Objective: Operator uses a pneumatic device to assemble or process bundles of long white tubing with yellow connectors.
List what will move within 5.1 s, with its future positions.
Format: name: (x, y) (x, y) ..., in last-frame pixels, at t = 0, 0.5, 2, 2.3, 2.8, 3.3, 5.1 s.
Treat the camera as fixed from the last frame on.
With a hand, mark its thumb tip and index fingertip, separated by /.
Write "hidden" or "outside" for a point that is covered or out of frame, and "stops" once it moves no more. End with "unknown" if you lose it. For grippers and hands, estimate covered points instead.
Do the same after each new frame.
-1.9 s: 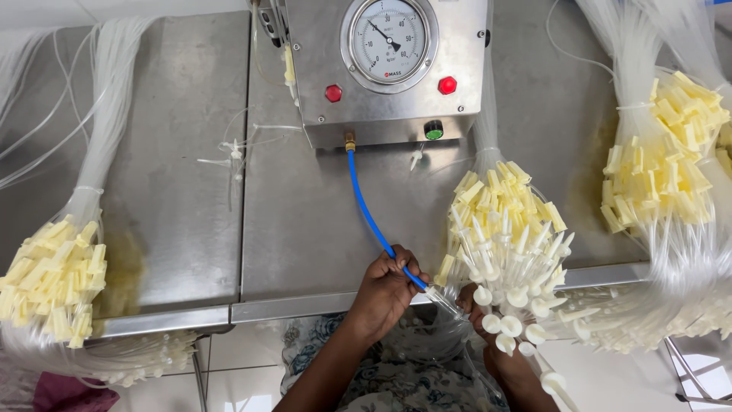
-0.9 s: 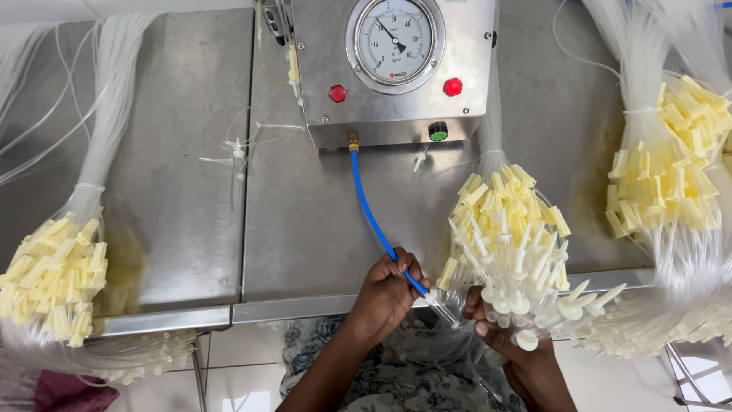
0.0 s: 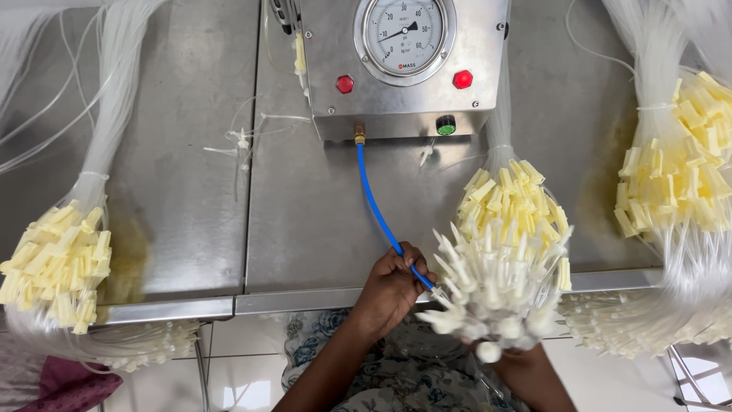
left hand: (418, 267)/(409, 265) (422, 271)/(411, 265) (412, 253)/(409, 258) (412, 252)/(411, 257) (417, 269)/(412, 262) (414, 270)/(410, 261) (413, 256)/(407, 261)
right hand: (479, 345)/(472, 316) (462, 328)/(460, 300) (484, 325)/(483, 317) (476, 326)/(476, 319) (456, 301)/(455, 291) (499, 321)/(491, 310) (470, 395)/(472, 391)

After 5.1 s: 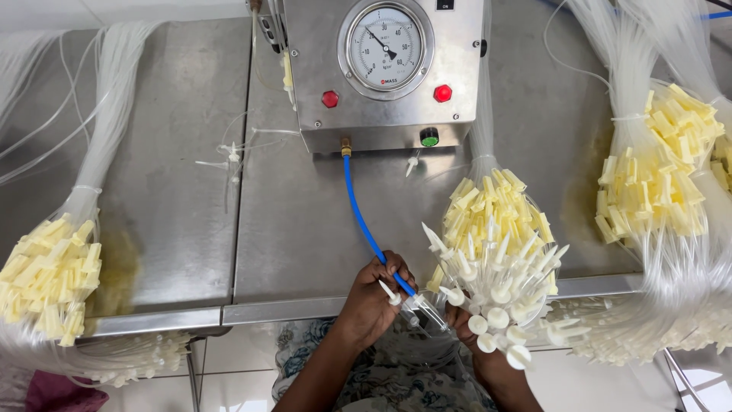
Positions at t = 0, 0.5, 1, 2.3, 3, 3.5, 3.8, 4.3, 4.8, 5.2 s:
left hand: (398, 267)/(393, 272) (402, 275)/(394, 273) (404, 279)/(395, 274) (400, 269)/(395, 268) (395, 264)/(397, 271) (400, 267)/(402, 270) (398, 265)/(401, 269) (397, 265)/(398, 273) (396, 267)/(398, 273) (348, 323)/(370, 329)
right hand: (455, 407)/(458, 402) (468, 332)/(467, 325) (455, 337)/(454, 304) (471, 337)/(475, 335) (461, 333)/(466, 334) (444, 312)/(445, 314) (449, 306)/(450, 304) (487, 326)/(483, 315) (467, 322)/(472, 303) (475, 314)/(477, 292)

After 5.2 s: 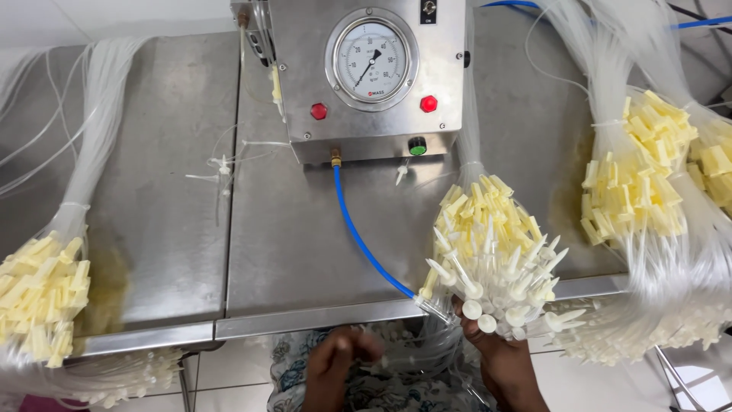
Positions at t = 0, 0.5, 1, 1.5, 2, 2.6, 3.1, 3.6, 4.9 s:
left hand: (342, 333)/(364, 339) (331, 338)/(331, 318) (376, 350)/(370, 327) (392, 289)/(402, 274) (390, 289)/(396, 279) (401, 288)/(393, 255) (400, 290)/(386, 270) (399, 289)/(384, 268) (396, 284)/(383, 266)
right hand: (467, 319)/(469, 297) (467, 320)/(469, 302) (467, 319)/(467, 304) (470, 318)/(469, 307) (469, 322)/(468, 309) (470, 327)/(470, 313) (468, 331)/(471, 309) (471, 338)/(479, 311) (438, 318)/(434, 315)

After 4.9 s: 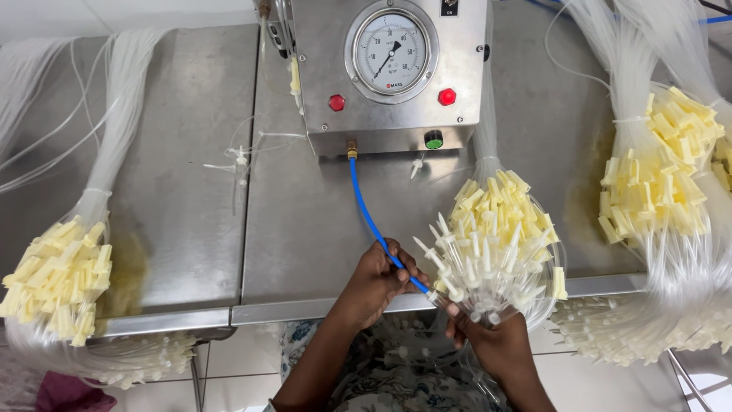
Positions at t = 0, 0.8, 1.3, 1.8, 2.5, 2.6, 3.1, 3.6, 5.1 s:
right hand: (451, 308)/(447, 306) (490, 333)/(480, 309) (479, 326)/(490, 308) (468, 338)/(481, 321) (449, 298)/(446, 294) (458, 305)/(457, 291) (489, 319)/(484, 303) (473, 345)/(472, 340) (493, 325)/(491, 310)

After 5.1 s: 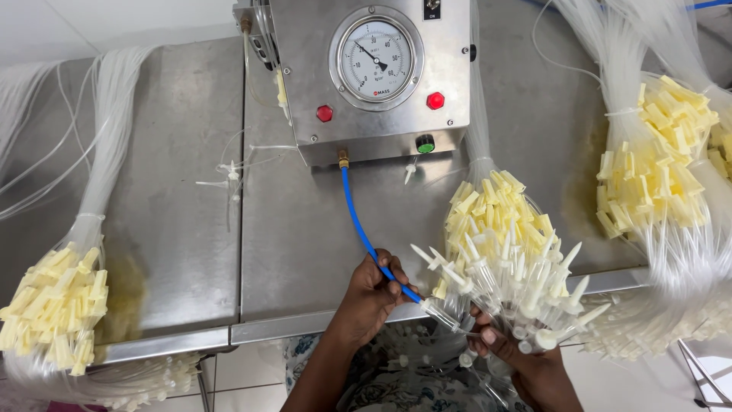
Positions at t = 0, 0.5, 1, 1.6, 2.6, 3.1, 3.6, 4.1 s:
tubing bundle with white spikes and yellow connectors: (504, 257) (499, 255) (491, 254) (495, 255) (489, 259) (495, 259) (499, 258) (503, 260)
left hand: (405, 282)/(388, 265) (406, 283)/(389, 264) (406, 282)/(396, 264) (390, 305)/(421, 276) (446, 328)/(450, 259) (488, 370)/(468, 271) (458, 339)/(419, 254) (387, 260)/(390, 255)
right hand: (489, 333)/(487, 317) (472, 340)/(470, 323) (445, 325)/(445, 317) (482, 339)/(480, 314) (462, 357)/(455, 328) unknown

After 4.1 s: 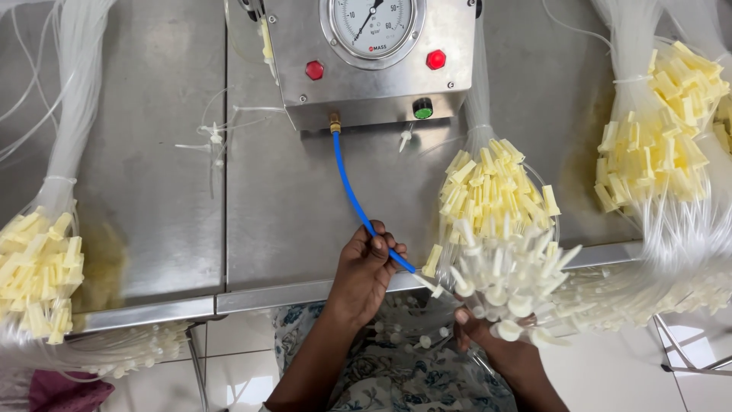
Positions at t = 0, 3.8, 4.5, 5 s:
tubing bundle with white spikes and yellow connectors: (502, 238) hidden hidden (487, 241)
left hand: (382, 236)/(385, 231) (389, 248)/(381, 245) (393, 248)/(385, 244) (398, 256)/(388, 242)

